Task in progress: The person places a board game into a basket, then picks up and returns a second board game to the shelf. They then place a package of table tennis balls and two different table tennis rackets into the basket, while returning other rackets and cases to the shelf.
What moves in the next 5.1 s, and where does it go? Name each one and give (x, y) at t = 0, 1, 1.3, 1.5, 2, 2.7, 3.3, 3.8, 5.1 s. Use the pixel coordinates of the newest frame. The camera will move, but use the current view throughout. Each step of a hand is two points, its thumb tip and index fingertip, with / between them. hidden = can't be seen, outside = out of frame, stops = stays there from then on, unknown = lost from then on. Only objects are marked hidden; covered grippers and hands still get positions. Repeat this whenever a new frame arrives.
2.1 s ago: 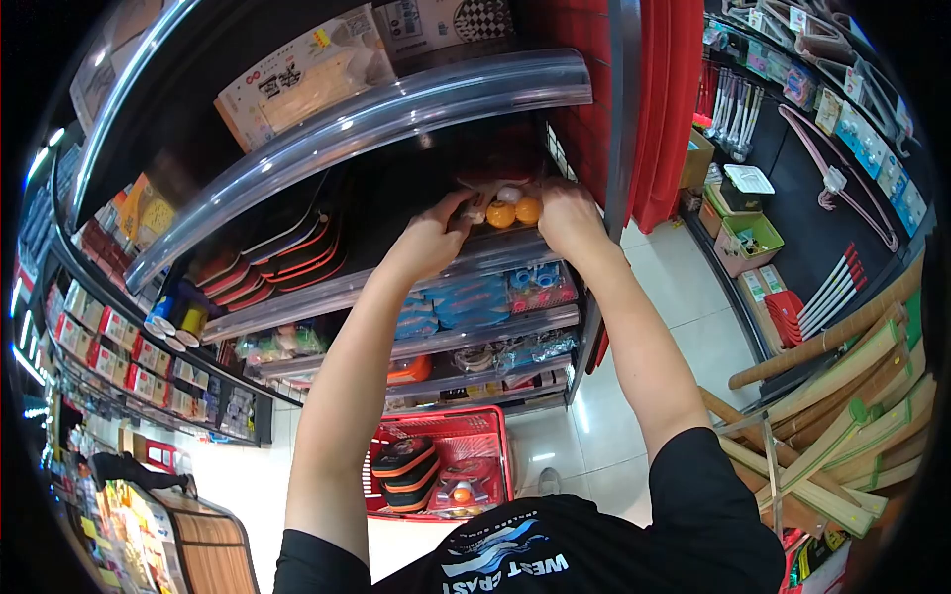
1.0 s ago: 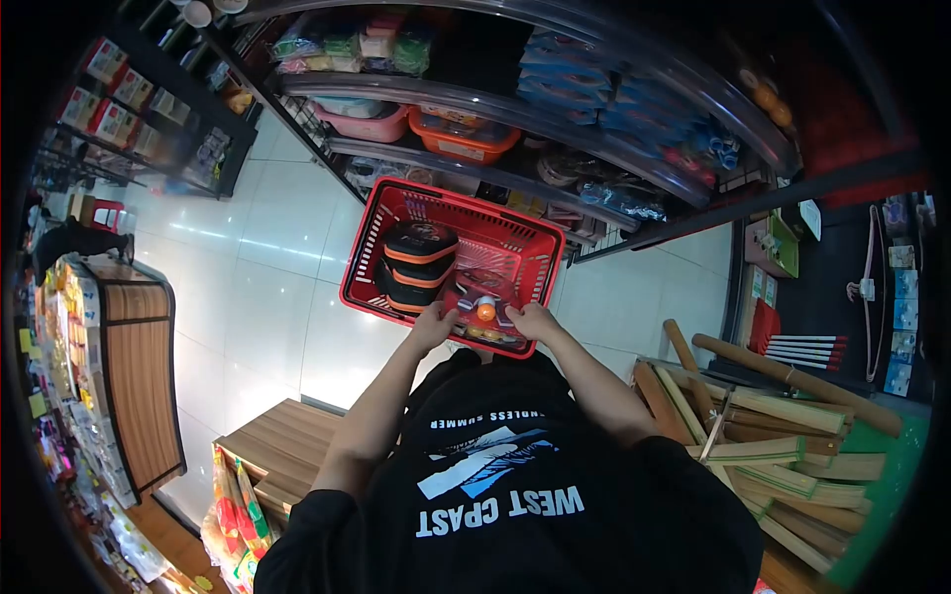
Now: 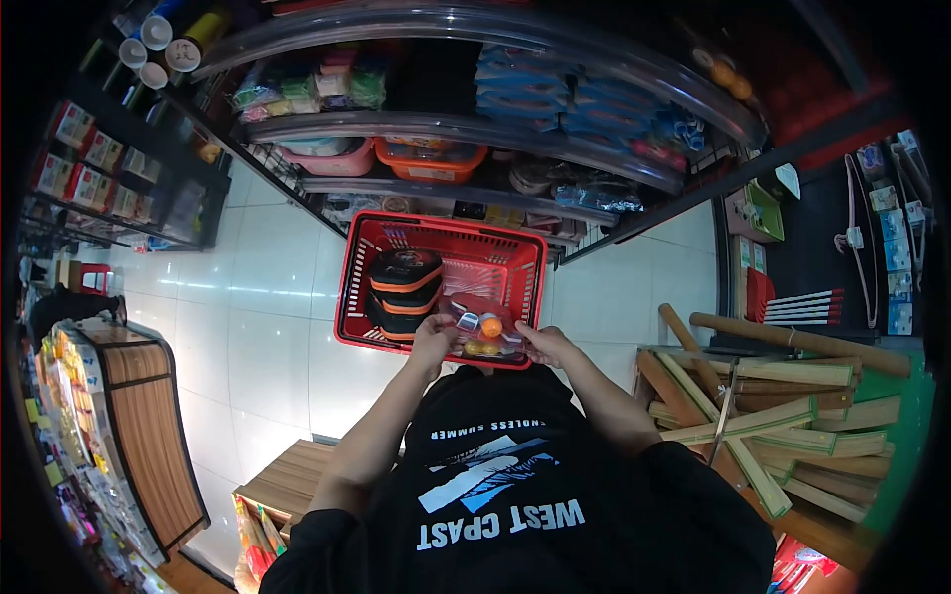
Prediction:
red table tennis racket pack: (481, 318) (563, 243) (693, 146) (741, 91) (711, 44) (727, 51) (740, 61) stops
yellow table tennis racket pack: (481, 349) (481, 349) (481, 349) (481, 349) (481, 349) (481, 349) (481, 349) (478, 327) (702, 199)
left hand: (457, 332)/(452, 320) (496, 334)/(485, 282) (633, 205)/(626, 143) (705, 84)/(693, 60) (684, 15)/(668, 24) (692, 25)/(661, 16) (467, 298)/(458, 285) (467, 339)/(450, 326) (620, 306)/(616, 240)
right hand: (517, 324)/(523, 342) (628, 340)/(649, 257) (747, 238)/(752, 184) (787, 145)/(786, 118) (760, 62)/(750, 59) (780, 83)/(775, 69) (621, 258)/(614, 250) (517, 341)/(517, 342) (722, 308)/(721, 254)

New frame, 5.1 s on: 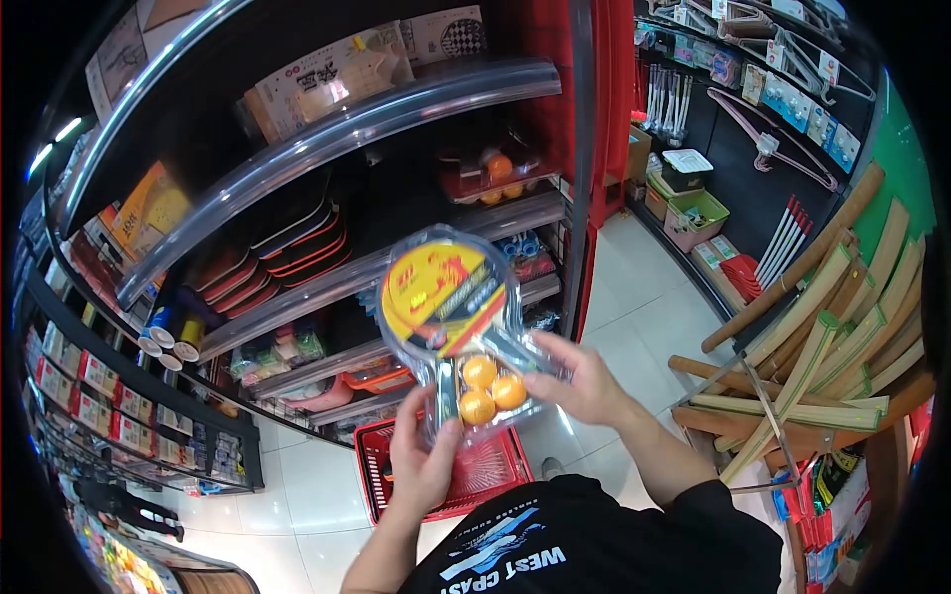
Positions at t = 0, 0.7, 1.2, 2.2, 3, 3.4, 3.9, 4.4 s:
yellow table tennis racket pack: (461, 330) (482, 152) stops
black racket case with orange zipper: (392, 465) (392, 465) (392, 465) (392, 465) (398, 463) (401, 462) (404, 456) (401, 396)
left hand: (452, 425)/(431, 389) (451, 154)/(445, 150) (451, 146)/(445, 146) (439, 417)/(427, 405) (388, 467)/(399, 482) (397, 463)/(402, 473) (394, 494)/(393, 488) (403, 471)/(387, 434)
right hand: (531, 381)/(529, 340) (514, 129)/(519, 137) (509, 132)/(511, 124) (538, 261)/(527, 252) (488, 474)/(491, 470) (496, 480)/(501, 481) (421, 473)/(424, 476) (434, 441)/(431, 409)

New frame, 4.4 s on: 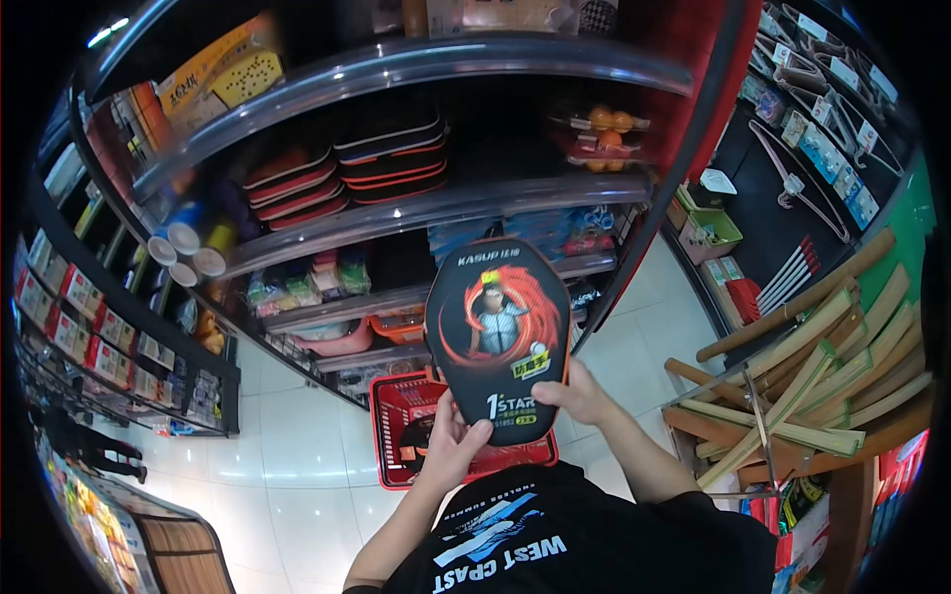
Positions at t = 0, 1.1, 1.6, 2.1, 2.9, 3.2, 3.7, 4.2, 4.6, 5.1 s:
black racket case with orange zipper: (498, 339) (523, 165) (497, 152) stops
black racket case with orange zipper: (418, 435) (418, 435) (418, 435) (430, 432) (427, 431) (429, 425) (432, 427) (475, 398) (505, 318) (529, 183)
left hand: (488, 422)/(464, 382) (511, 160)/(499, 183) (496, 327)/(489, 317) (438, 448)/(432, 446) (456, 449)/(418, 431) (441, 435)/(410, 422) (427, 430)/(409, 430) (465, 436)/(441, 415) (499, 408)/(446, 361) (531, 239)/(476, 201)
right hand: (537, 389)/(525, 356) (547, 204)/(564, 154) (507, 180)/(521, 145) (489, 171)/(509, 139) (530, 422)/(530, 420) (523, 424)/(525, 423) (523, 427)/(524, 426) (492, 425)/(494, 434) (551, 380)/(539, 349) (582, 200)/(563, 197)

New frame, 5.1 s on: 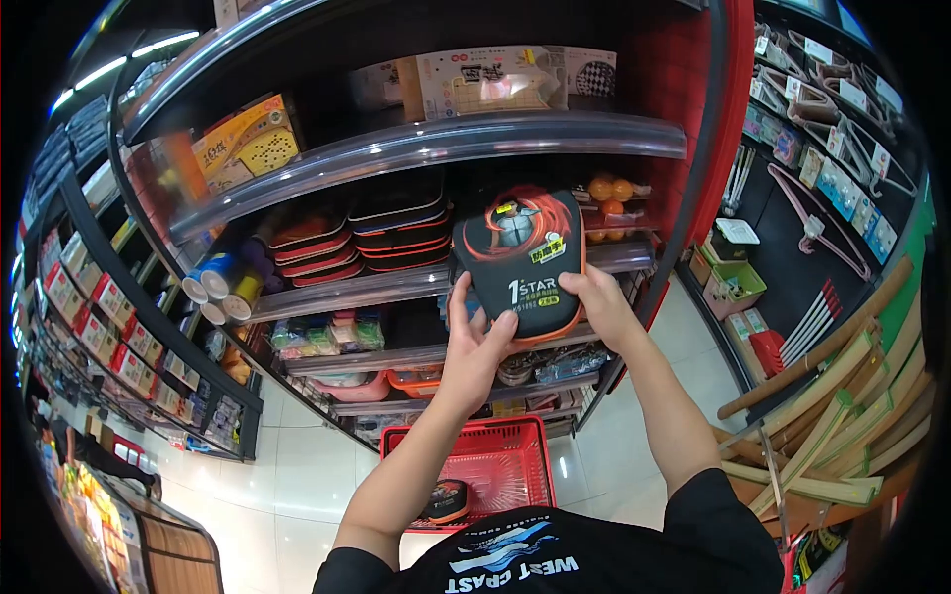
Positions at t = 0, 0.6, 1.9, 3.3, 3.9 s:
black racket case with orange zipper: (520, 260) (512, 229) (505, 214) (506, 207) (502, 206)
left hand: (511, 318)/(468, 279) (507, 235)/(471, 225) (461, 291)/(443, 275) (462, 244)/(452, 239) (457, 424)/(453, 419)
right hand: (566, 278)/(552, 273) (551, 233)/(565, 225) (516, 229)/(527, 196) (510, 223)/(521, 192) (509, 223)/(519, 193)

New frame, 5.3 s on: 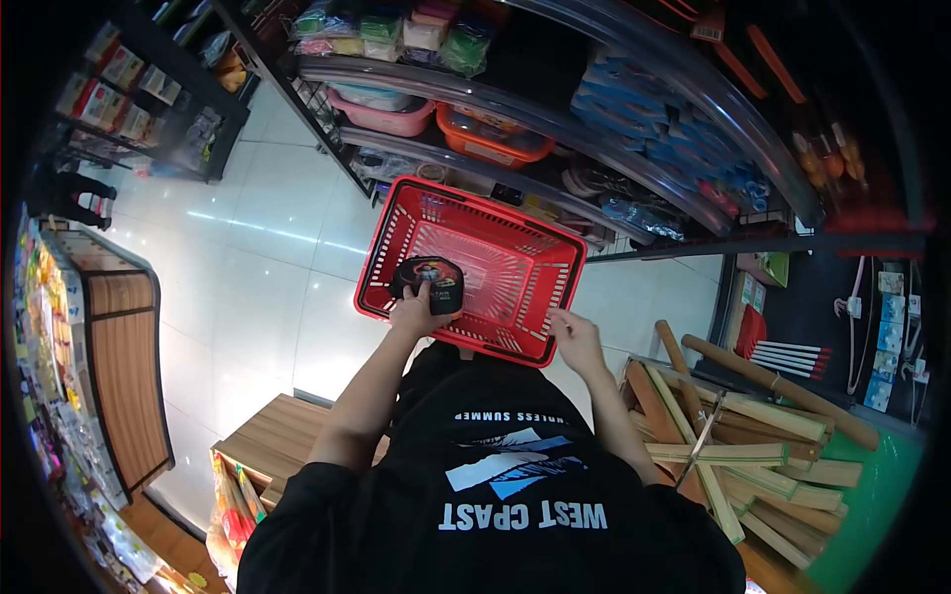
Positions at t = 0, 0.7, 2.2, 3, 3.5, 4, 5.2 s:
black racket case with orange zipper: (428, 285) (435, 277) (802, 241) (833, 85) (797, 48) stops
left hand: (453, 321)/(426, 278) (447, 303)/(427, 278) (758, 282)/(740, 194) (607, 256)/(600, 207) (522, 298)/(514, 271) (522, 321)/(514, 297) (514, 308)/(508, 282)
right hand: (558, 316)/(553, 309) (463, 281)/(466, 300) (788, 361)/(795, 296) (873, 126)/(835, 101) (852, 75)/(806, 87) (836, 70)/(791, 103) (632, 263)/(621, 254)

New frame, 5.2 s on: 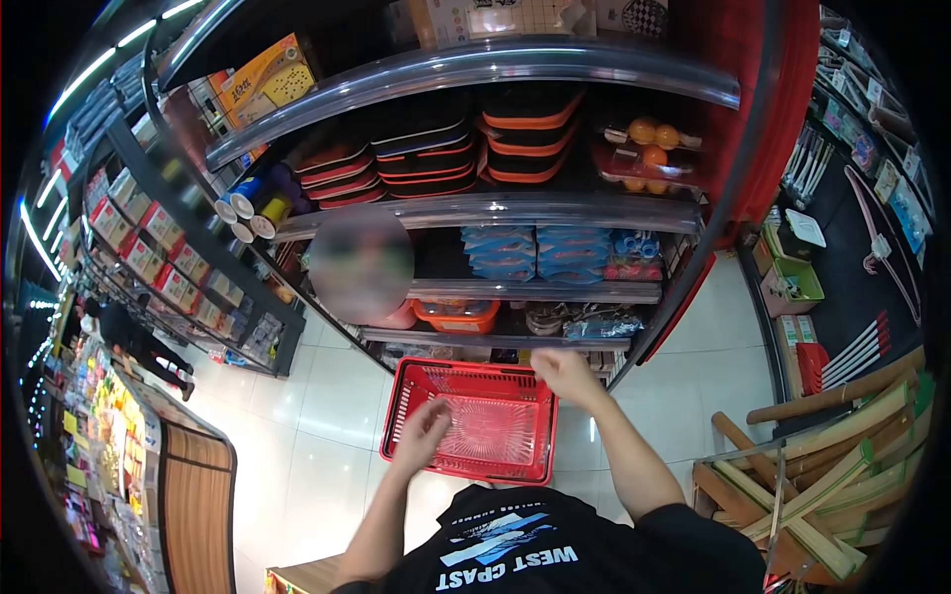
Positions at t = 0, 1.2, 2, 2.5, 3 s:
racket case with blue and white trim: (421, 126) (412, 117) (377, 412) (454, 454) (486, 454)
left hand: (447, 419)/(445, 404) (373, 133)/(379, 123) (303, 421)/(300, 412) (431, 458)/(435, 452) (455, 483)/(462, 467)
right hand: (535, 362)/(533, 360) (573, 483)/(569, 486) (459, 449)/(440, 433) (514, 459)/(480, 467) (507, 463)/(505, 466)

